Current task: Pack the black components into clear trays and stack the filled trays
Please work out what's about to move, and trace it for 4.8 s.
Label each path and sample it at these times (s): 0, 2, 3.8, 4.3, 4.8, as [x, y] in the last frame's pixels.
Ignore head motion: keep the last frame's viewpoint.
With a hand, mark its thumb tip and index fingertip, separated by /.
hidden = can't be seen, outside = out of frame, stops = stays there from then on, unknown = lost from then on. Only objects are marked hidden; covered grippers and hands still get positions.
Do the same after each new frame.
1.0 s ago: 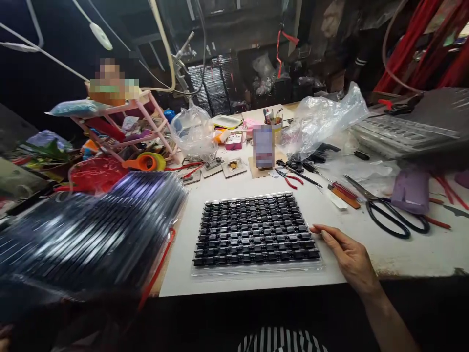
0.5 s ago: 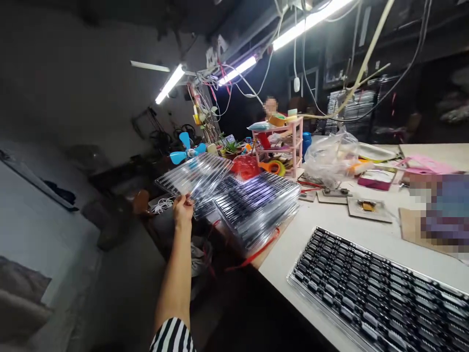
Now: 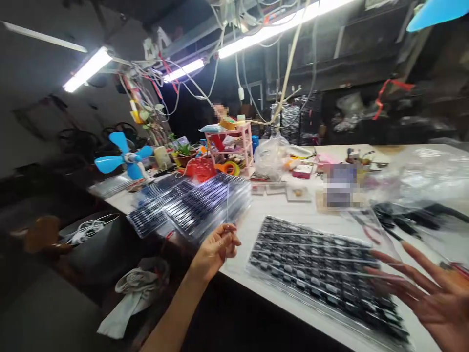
clear plastic tray: [300, 240] [306, 252] [315, 224] [327, 224] [303, 255]

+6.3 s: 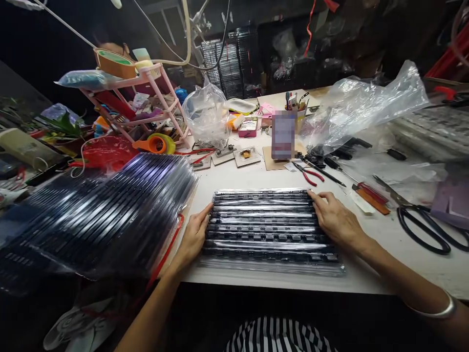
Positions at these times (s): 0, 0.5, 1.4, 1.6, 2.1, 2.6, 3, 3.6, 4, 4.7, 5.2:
clear plastic tray: [267, 229] [265, 228] [266, 231] [269, 228] [266, 229] [267, 232] [266, 231] [267, 230] [266, 231] [278, 275] [268, 204]
clear plastic tray: [267, 234] [266, 234] [268, 236] [272, 233] [271, 235] [269, 239] [268, 238] [268, 236] [269, 238] [280, 282] [291, 210]
batch of black components: [267, 230] [266, 230] [268, 233] [271, 230] [269, 231] [268, 235] [268, 234] [267, 233] [269, 234] [279, 278] [287, 211]
left hand: [209, 217]/[212, 204] [229, 219]/[222, 201] [231, 220]/[228, 204] [253, 215]/[242, 195] [256, 208]/[247, 195] [241, 225]/[233, 202] [214, 226]/[217, 208] [209, 231]/[222, 221] [209, 229]/[216, 221] unknown
right hand: [313, 204]/[308, 193] [285, 218]/[282, 197] [290, 201]/[285, 189] [288, 200]/[283, 187] [275, 222]/[271, 196] [273, 223]/[271, 198] [274, 222]/[271, 198] [275, 220]/[271, 200] [291, 218]/[284, 201] [374, 298]/[344, 262] [347, 201]/[337, 189]

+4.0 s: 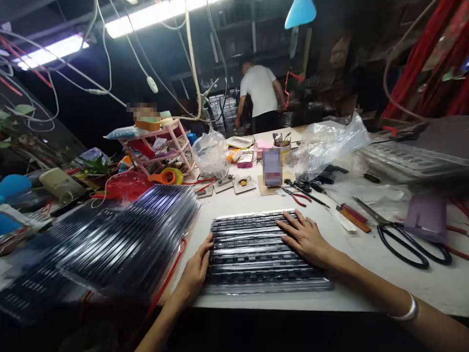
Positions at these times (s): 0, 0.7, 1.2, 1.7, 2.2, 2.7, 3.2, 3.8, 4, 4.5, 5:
clear plastic tray: [262, 250] [272, 294] [257, 222] [264, 253] [268, 254] [264, 251] [262, 255] [260, 258] [261, 253] [263, 255] [266, 253]
clear plastic tray: [262, 254] [274, 299] [263, 221] [265, 249] [267, 250] [264, 247] [262, 251] [259, 255] [261, 250] stops
batch of black components: [262, 251] [272, 296] [258, 222] [264, 250] [268, 252] [264, 248] [262, 252] [260, 255] [261, 251] [264, 252] [266, 250]
right hand: [283, 237]/[276, 222] [365, 316]/[328, 276] [319, 216]/[313, 207] [303, 225]/[305, 222] [261, 227]/[255, 218] [266, 266]/[260, 239] [268, 295]/[260, 246] [267, 250]/[264, 225] [280, 253]/[275, 230] [307, 238]/[312, 226] [314, 229]/[309, 222]

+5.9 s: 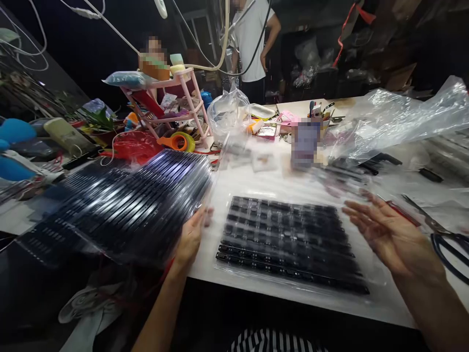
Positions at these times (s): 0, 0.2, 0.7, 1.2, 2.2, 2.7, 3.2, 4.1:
clear plastic tray: [287, 205] [323, 157] [264, 151] [143, 194] [137, 189] stops
small black component: hidden hidden hidden hidden [228, 219] [247, 267] [258, 292] [267, 286]
left hand: [206, 214]/[213, 208] [221, 207]/[226, 206] [232, 207]/[235, 206] [230, 207]/[232, 207] [227, 222]/[230, 210] [239, 274]/[247, 262] [249, 298]/[258, 285] [259, 291]/[266, 272]
right hand: [367, 205]/[363, 192] [401, 191]/[389, 177] [355, 176]/[345, 165] [207, 170]/[204, 172] [229, 211]/[231, 216] [255, 278]/[250, 274] [267, 300]/[269, 313] [271, 296]/[279, 311]

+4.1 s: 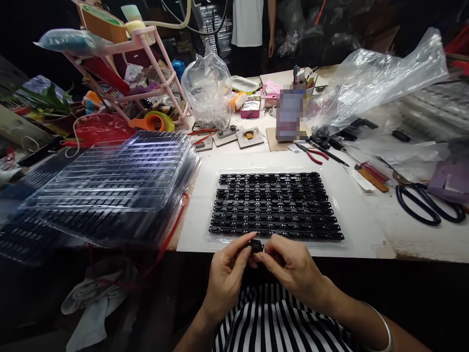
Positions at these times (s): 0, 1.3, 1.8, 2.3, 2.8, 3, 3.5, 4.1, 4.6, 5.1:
small black component: [256, 245] hidden hidden [264, 243] [259, 243] [257, 245] [266, 252] [268, 255] [262, 249] [256, 246]

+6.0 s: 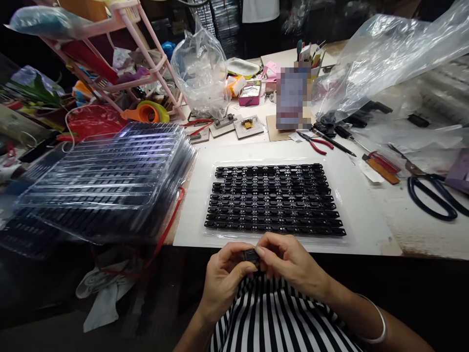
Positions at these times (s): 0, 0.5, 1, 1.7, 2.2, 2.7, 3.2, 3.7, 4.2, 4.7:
small black component: [251, 256] [243, 270] [251, 262] [253, 266] [258, 279] [250, 275] [257, 274] [259, 282] [256, 286] [221, 193]
left hand: [254, 261]/[252, 249] [239, 274]/[244, 267] [250, 268]/[250, 251] [244, 273]/[255, 264] [246, 288]/[262, 281] [238, 283]/[249, 276] [248, 278]/[252, 273] [250, 286]/[261, 279] [251, 296]/[258, 279] [220, 194]/[222, 189]
right hand: [255, 249]/[258, 259] [247, 258]/[254, 278] [256, 262]/[262, 276] [261, 267]/[252, 269] [262, 283]/[259, 293] [256, 286]/[249, 271] [262, 282]/[257, 271] [261, 290]/[262, 291] [257, 293]/[265, 303] [280, 230]/[265, 217]

